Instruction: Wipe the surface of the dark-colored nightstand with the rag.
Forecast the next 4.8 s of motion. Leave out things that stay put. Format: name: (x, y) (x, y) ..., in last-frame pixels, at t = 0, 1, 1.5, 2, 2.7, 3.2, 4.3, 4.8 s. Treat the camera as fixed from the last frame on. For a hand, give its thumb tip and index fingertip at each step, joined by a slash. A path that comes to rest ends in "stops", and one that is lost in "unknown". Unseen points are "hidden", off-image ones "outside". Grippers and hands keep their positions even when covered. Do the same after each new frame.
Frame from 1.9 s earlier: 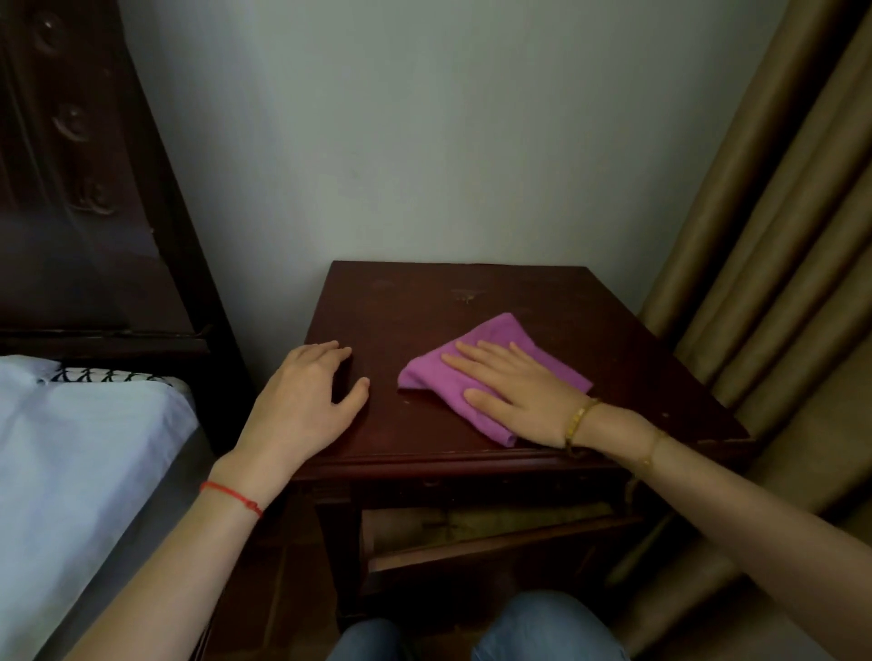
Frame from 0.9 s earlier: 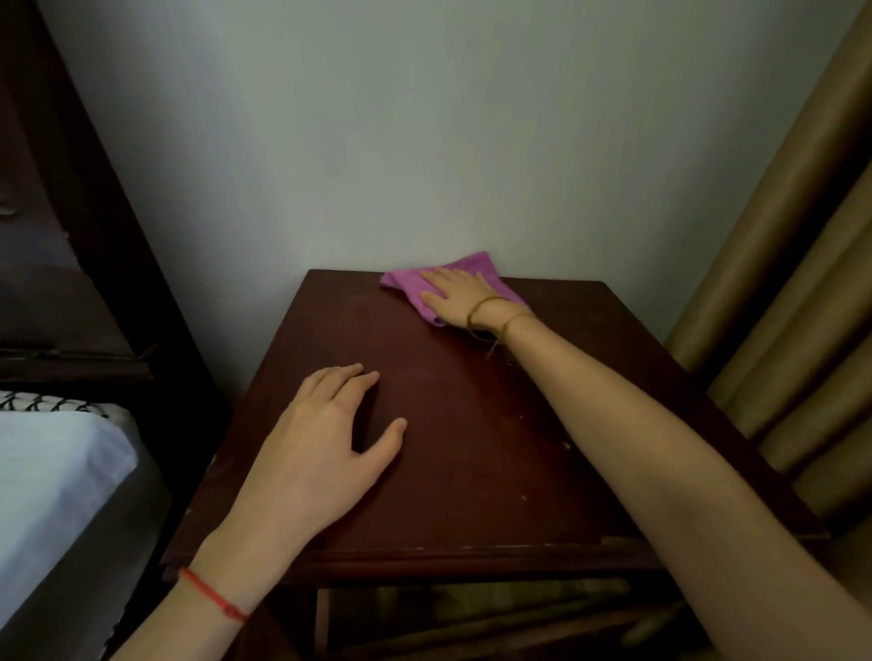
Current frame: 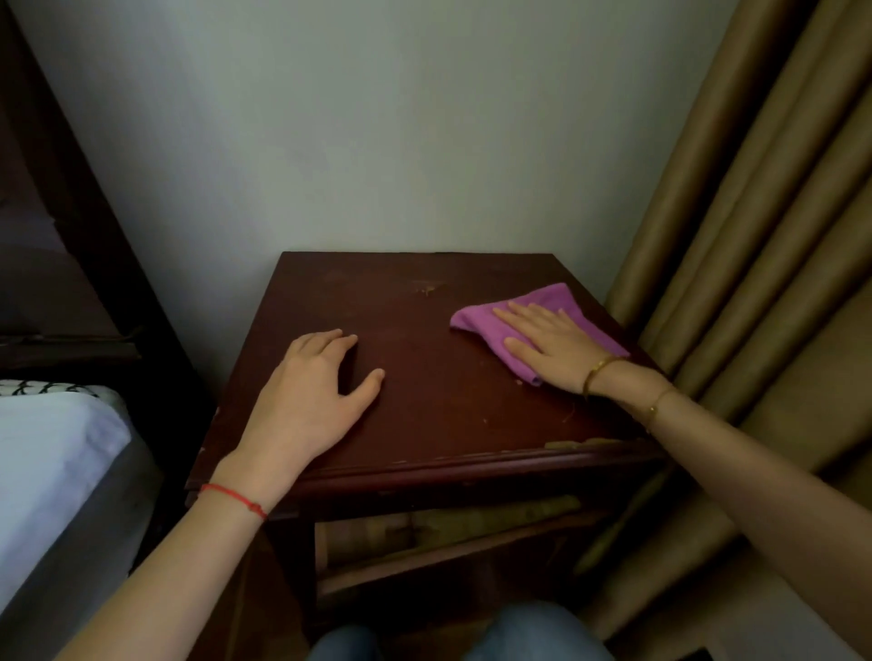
purple cleaning rag: (538, 333) (594, 362) (529, 325) (519, 270) (478, 272) (529, 321) (568, 370) (497, 356)
left hand: (381, 368)/(352, 329) (457, 368)/(432, 327) (452, 370)/(426, 329) (456, 368)/(429, 322) (456, 369)/(428, 324) (454, 371)/(425, 329) (417, 376)/(389, 334) (363, 376)/(333, 338)
right hand: (507, 341)/(498, 306) (563, 369)/(558, 329) (501, 332)/(495, 300) (496, 272)/(500, 254) (458, 278)/(455, 257) (501, 333)/(491, 300) (536, 377)/(523, 337) (472, 368)/(457, 331)

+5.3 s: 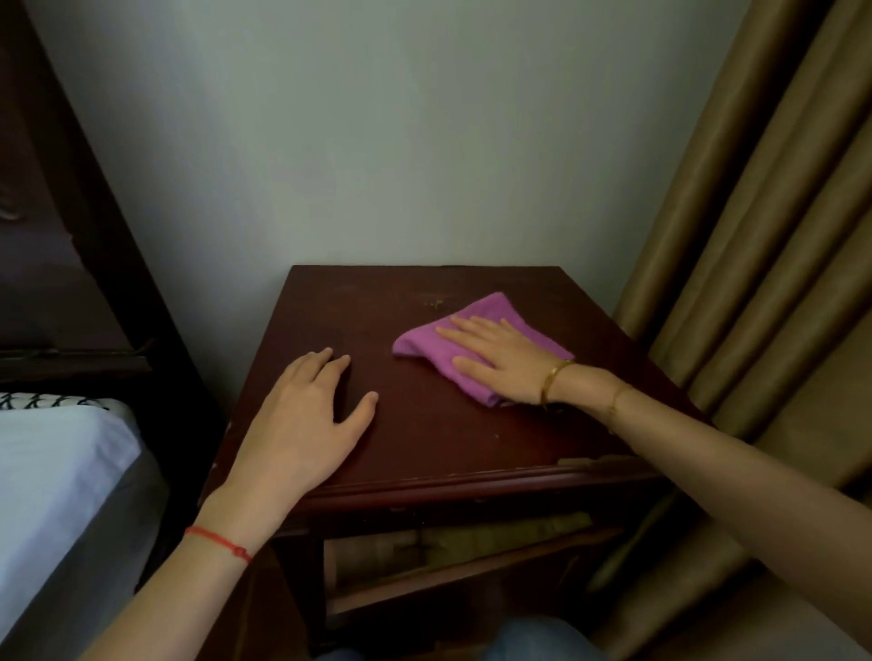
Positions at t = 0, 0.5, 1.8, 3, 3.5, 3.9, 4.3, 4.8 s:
purple cleaning rag: (481, 349) (444, 327) (558, 346) (557, 319) (526, 298) (530, 280) (550, 297) (606, 377)
left hand: (373, 391)/(345, 348) (375, 391)/(348, 346) (411, 386)/(387, 346) (495, 374)/(459, 335) (503, 373)/(459, 334) (497, 371)/(460, 329) (497, 372)/(460, 332) (495, 377)/(458, 338)
right hand: (457, 358)/(443, 324) (422, 339)/(409, 309) (526, 351)/(520, 317) (538, 323)/(524, 297) (508, 302)/(497, 280) (508, 284)/(504, 265) (527, 301)/(521, 278) (586, 397)/(557, 347)

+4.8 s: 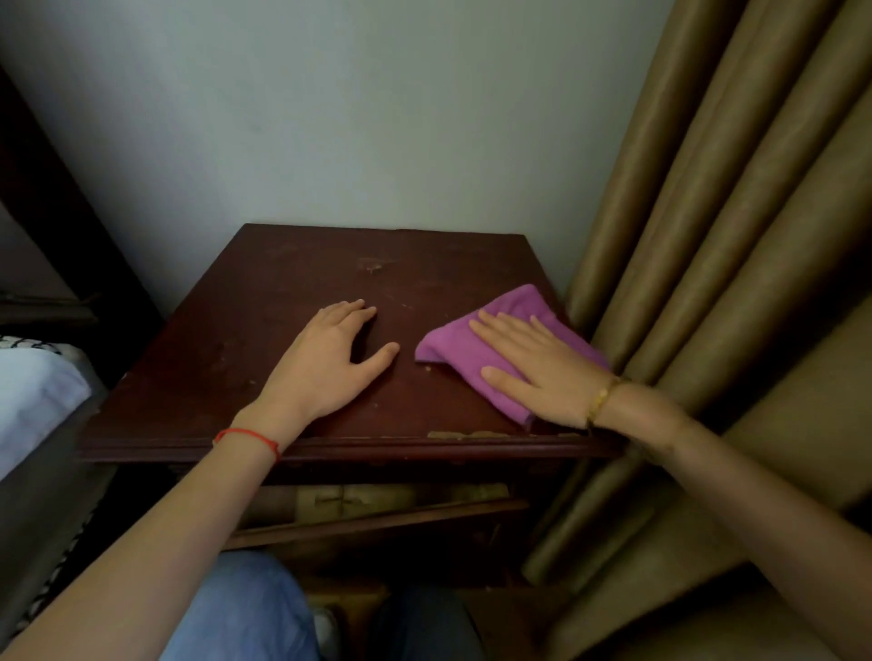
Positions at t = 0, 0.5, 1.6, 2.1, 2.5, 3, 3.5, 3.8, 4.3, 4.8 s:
purple cleaning rag: (512, 353) (526, 375) (466, 329) (446, 285) (454, 243) (447, 282) (456, 335) (469, 307) (438, 336) (400, 381)
left hand: (397, 345)/(374, 303) (397, 343)/(375, 304) (361, 336)/(344, 298) (363, 336)/(344, 296) (363, 337)/(345, 297) (361, 338)/(344, 300) (362, 338)/(342, 300) (361, 336)/(343, 301) (304, 344)/(288, 310) (298, 345)/(283, 311)
right hand: (483, 371)/(474, 318) (507, 391)/(489, 341) (442, 346)/(428, 303) (426, 298)/(415, 266) (432, 249)/(434, 227) (424, 296)/(410, 267) (439, 356)/(412, 316) (444, 323)/(431, 287) (414, 358)/(393, 316) (381, 414)/(349, 356)

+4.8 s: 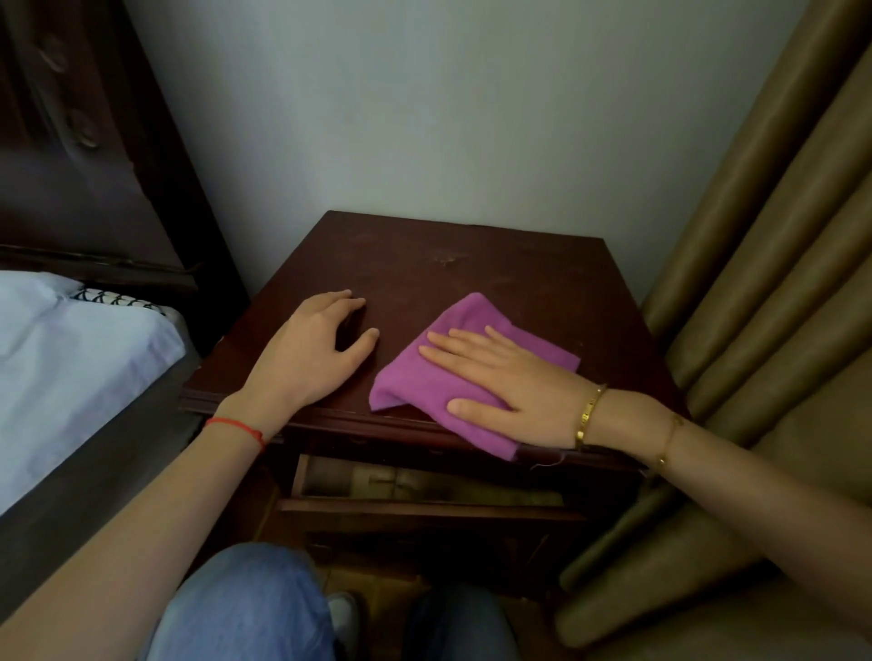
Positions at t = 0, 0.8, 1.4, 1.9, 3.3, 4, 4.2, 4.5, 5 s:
purple cleaning rag: (471, 373) (461, 287) (446, 247) (460, 258) (450, 316) (428, 331) (441, 266) (423, 291) (405, 263)
left hand: (374, 328)/(362, 295) (376, 330)/(363, 295) (377, 330)/(365, 291) (378, 331)/(365, 292) (317, 327)/(308, 295) stops
right hand: (451, 403)/(424, 343) (435, 303)/(429, 266) (423, 259)/(422, 232) (433, 270)/(429, 241) (425, 337)/(410, 295) (410, 354)/(384, 308) (413, 281)/(410, 249) (402, 308)/(387, 271) (383, 279)/(373, 247)

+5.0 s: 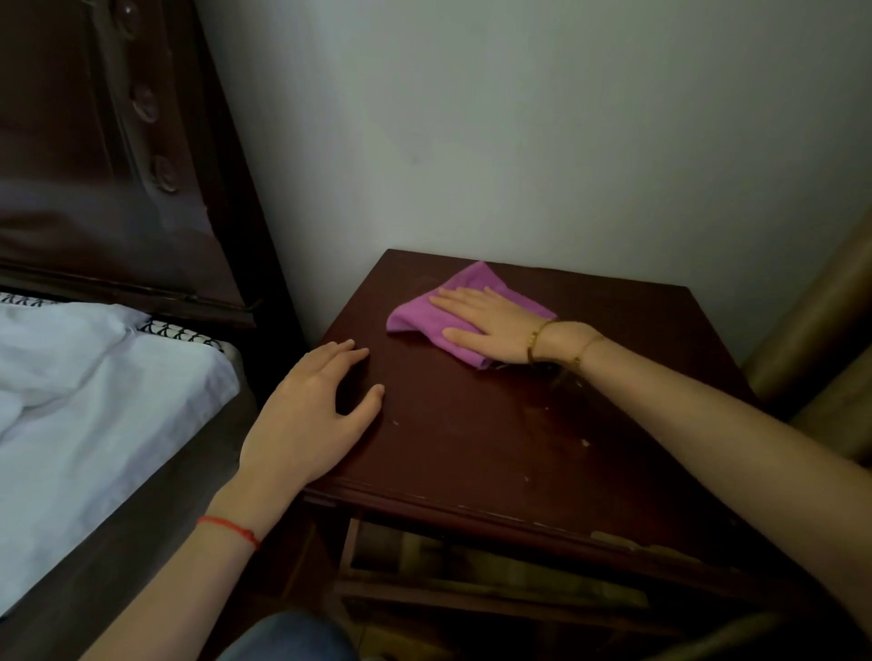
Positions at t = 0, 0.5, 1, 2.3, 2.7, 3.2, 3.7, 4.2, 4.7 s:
purple cleaning rag: (470, 313) (479, 293) (485, 327) (462, 296) (412, 315) (374, 282) (428, 356) (438, 423) (385, 406)
left hand: (382, 385)/(368, 344) (381, 385)/(368, 343) (380, 385)/(367, 344) (349, 387)/(331, 343) (347, 389)/(331, 343) (347, 388)/(332, 340) (347, 391)/(330, 348) (323, 422)/(310, 378) (297, 455)/(287, 400)
right hand: (447, 331)/(436, 294) (455, 307)/(451, 276) (454, 346)/(445, 309) (439, 310)/(435, 278) (389, 334)/(376, 297) (350, 298)/(345, 275) (406, 382)/(381, 334) (416, 455)/(385, 393) (357, 438)/(329, 382)

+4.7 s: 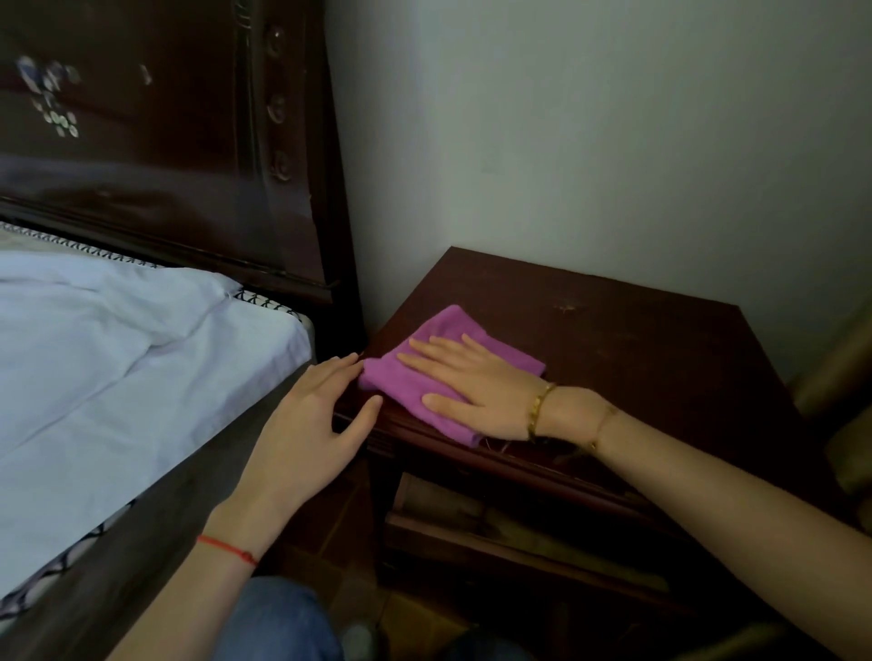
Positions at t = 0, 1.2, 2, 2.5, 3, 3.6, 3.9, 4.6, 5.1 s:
purple cleaning rag: (450, 372) (591, 354) (629, 376) (663, 365) (606, 317) (560, 296) (529, 320) (608, 388) (599, 415)
left hand: (379, 398)/(369, 358) (437, 378)/(427, 343) (491, 368)/(475, 329) (494, 369)/(480, 332) (496, 369)/(482, 329) (495, 370)/(483, 328) (495, 372)/(482, 330) stops
right hand: (425, 395)/(404, 348) (554, 364)/(550, 324) (591, 384)/(585, 341) (623, 370)/(624, 329) (574, 322)/(582, 293) (531, 303)/(536, 277) (503, 334)/(496, 298) (582, 406)/(559, 355) (560, 430)/(548, 373)

